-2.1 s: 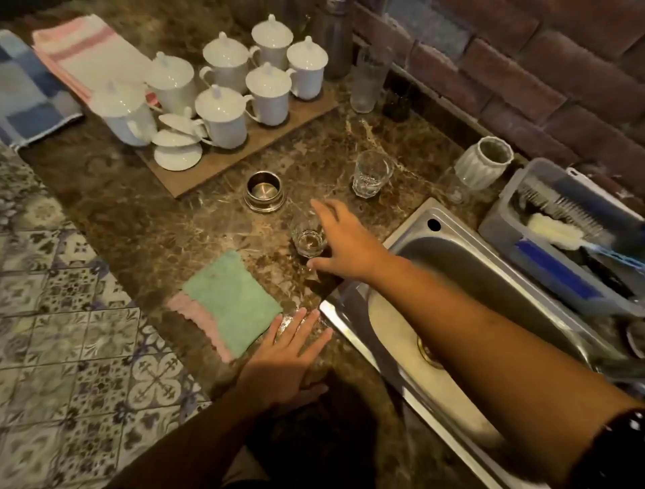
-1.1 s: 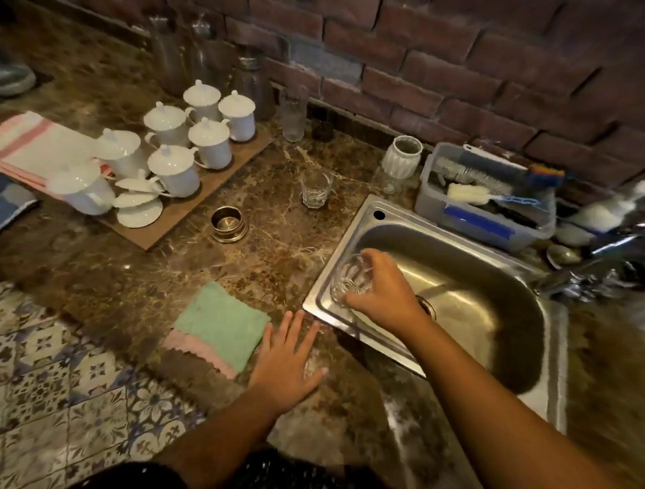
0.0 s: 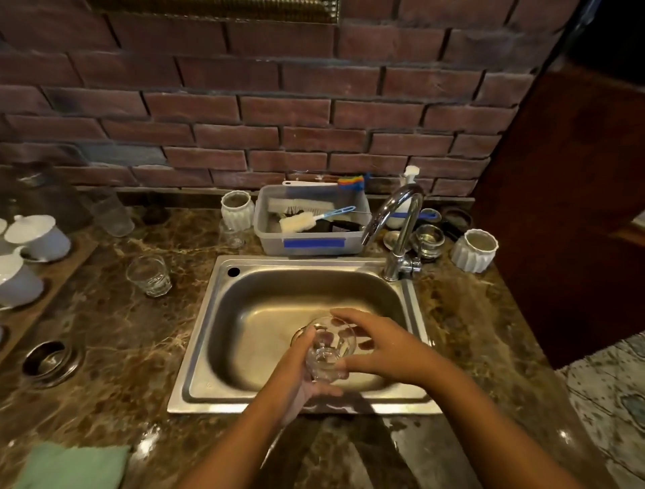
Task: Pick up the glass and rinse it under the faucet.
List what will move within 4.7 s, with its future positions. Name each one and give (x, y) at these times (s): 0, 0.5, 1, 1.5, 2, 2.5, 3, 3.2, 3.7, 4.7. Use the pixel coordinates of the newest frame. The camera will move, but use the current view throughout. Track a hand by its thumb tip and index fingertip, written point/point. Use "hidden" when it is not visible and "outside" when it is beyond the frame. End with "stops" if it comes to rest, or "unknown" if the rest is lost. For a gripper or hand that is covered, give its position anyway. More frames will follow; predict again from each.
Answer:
clear faceted drinking glass: (329, 346) (335, 299) (348, 293) (351, 283) (351, 284) (351, 283) (351, 285) (351, 285) (347, 287) (334, 280)
chrome faucet lever handle: (416, 262) (419, 255) (413, 256) (409, 257) (410, 256) (409, 255) (409, 254) (410, 255) (417, 252) (418, 246)
left hand: (316, 328)/(333, 334) (318, 282)/(338, 293) (328, 277)/(348, 288) (339, 266)/(353, 280) (336, 267)/(352, 281) (337, 265)/(352, 278) (335, 268)/(350, 281) (336, 269)/(350, 281) (332, 271)/(343, 282) (330, 257)/(338, 264)
right hand: (335, 363)/(328, 311) (425, 255)/(421, 255) (423, 234)/(407, 248) (423, 240)/(410, 255) (424, 240)/(411, 255) (423, 240)/(413, 256) (425, 241)/(414, 255) (424, 241)/(413, 256) (414, 256)/(418, 249) (332, 285)/(326, 287)

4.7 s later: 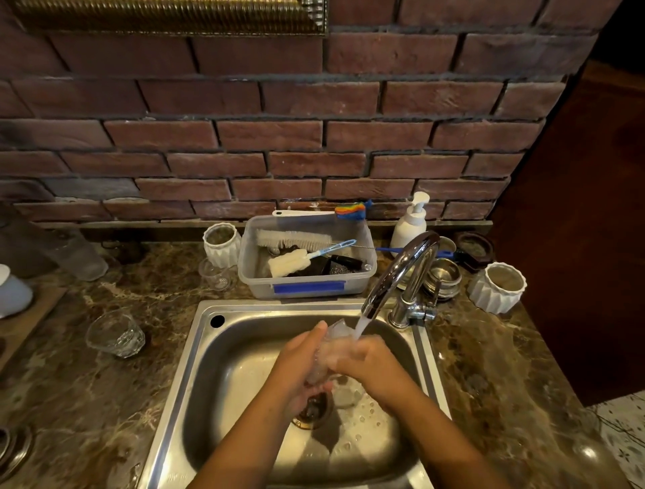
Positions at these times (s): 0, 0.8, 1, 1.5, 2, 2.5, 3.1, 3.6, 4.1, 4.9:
clear faceted drinking glass: (331, 353) (343, 349) (346, 358) (348, 346) (346, 355) (337, 348) (342, 347) (342, 346) (341, 342) (341, 338)
left hand: (325, 321)/(336, 327) (345, 338)/(354, 347) (335, 327)/(343, 334) (351, 340)/(357, 350) (337, 329)/(347, 336) (323, 329)/(334, 335) (332, 327)/(343, 337) (343, 329)/(348, 328) (325, 327)/(338, 334) (320, 325)/(335, 332)
right hand: (328, 361)/(321, 364) (331, 348)/(331, 365) (339, 338)/(328, 348) (323, 357)/(330, 363) (349, 330)/(334, 350) (329, 348)/(323, 357) (323, 354)/(318, 355) (343, 325)/(335, 324) (330, 338)/(323, 350) (328, 345)/(318, 346)

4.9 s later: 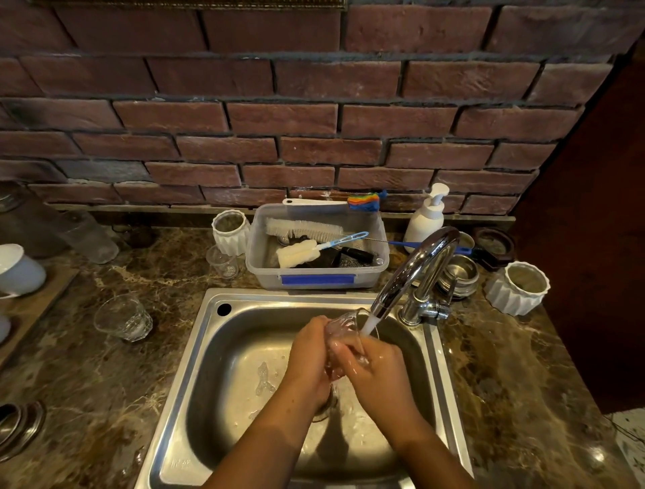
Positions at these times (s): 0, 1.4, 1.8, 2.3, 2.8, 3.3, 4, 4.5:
clear faceted drinking glass: (348, 336) (351, 343) (346, 334) (352, 336) (356, 347) (348, 340) (352, 345) (351, 345)
left hand: (327, 320)/(343, 328) (344, 316)/(356, 323) (330, 311)/(345, 318) (346, 320)/(354, 326) (346, 314)/(354, 324) (342, 323)/(357, 332) (344, 320)/(358, 325) (334, 314)/(343, 319)
right hand: (334, 342)/(324, 343) (354, 316)/(343, 323) (336, 330)/(327, 337) (342, 323)/(335, 340) (358, 327)/(343, 329) (329, 350)/(325, 354) (353, 320)/(343, 341) (350, 323)/(338, 329)

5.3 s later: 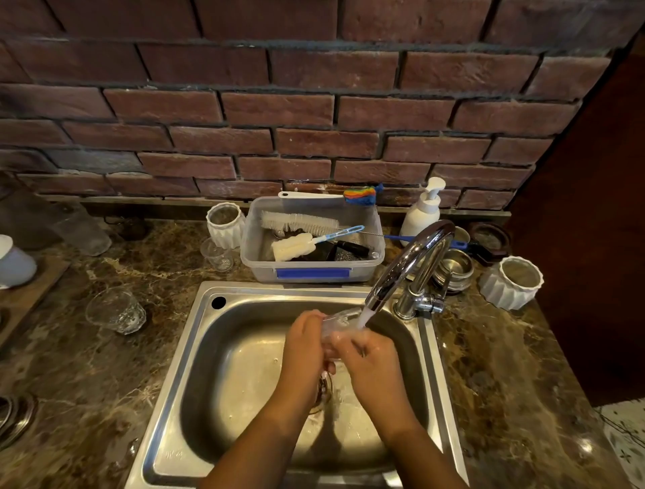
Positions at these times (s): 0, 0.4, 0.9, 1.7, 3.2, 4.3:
left hand: (319, 314)/(333, 319) (339, 313)/(352, 320) (321, 310)/(336, 319) (319, 309)/(334, 316) (321, 314)/(363, 333) (330, 311)/(353, 334)
right hand: (335, 329)/(323, 337) (351, 319)/(338, 330) (335, 326)/(324, 336) (323, 339)/(314, 345) (352, 307)/(342, 320) (345, 297)/(338, 301)

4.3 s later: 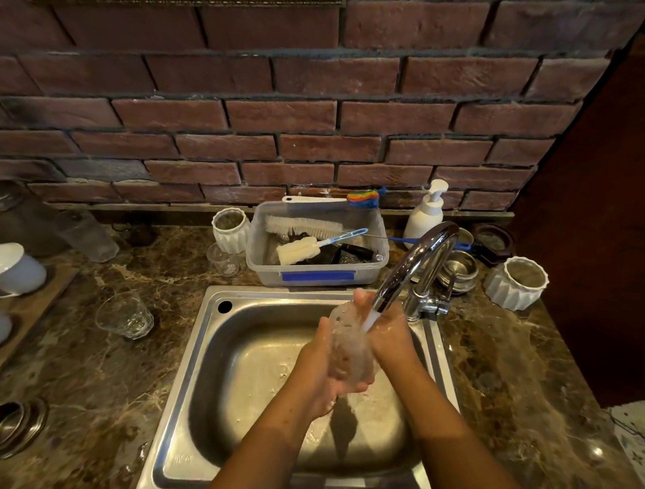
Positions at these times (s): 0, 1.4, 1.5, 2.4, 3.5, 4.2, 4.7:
left hand: (336, 314)/(359, 337) (333, 305)/(362, 327) (333, 307)/(362, 331) (350, 312)/(374, 329) (333, 314)/(363, 331) (336, 311)/(361, 327) (330, 317)/(364, 329)
right hand: (351, 299)/(345, 303) (342, 315)/(346, 301) (326, 335)/(331, 310) (349, 309)/(351, 297) (331, 333)/(345, 320) (338, 322)/(343, 304) (334, 309)/(340, 315)

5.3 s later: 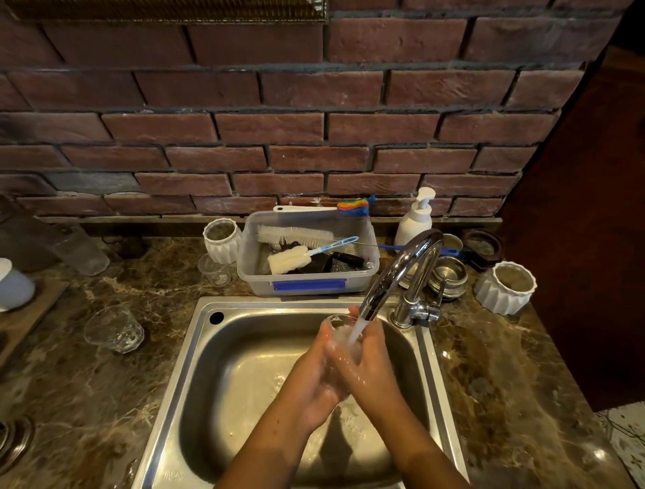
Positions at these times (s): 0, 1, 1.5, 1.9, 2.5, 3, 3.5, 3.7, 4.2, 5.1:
clear faceted drinking glass: (342, 348) (344, 358) (347, 357) (360, 346) (346, 350) (345, 350) (336, 387) (333, 406) (330, 443) (370, 456)
left hand: (328, 326)/(356, 335) (327, 321)/(348, 330) (328, 324)/(339, 313) (335, 324)/(350, 318) (327, 325)/(331, 314) (328, 326)/(326, 312) (327, 337)/(326, 322) (318, 354)/(321, 345) (321, 392)/(331, 410) (358, 409)/(375, 428)
right hand: (324, 340)/(339, 312) (359, 318)/(347, 317) (336, 348)/(331, 332) (341, 380)/(360, 320) (330, 386)/(344, 323) (329, 382)/(339, 323) (333, 382)/(329, 355) (331, 391)/(319, 381) (327, 410)/(308, 415) outside/(346, 414)

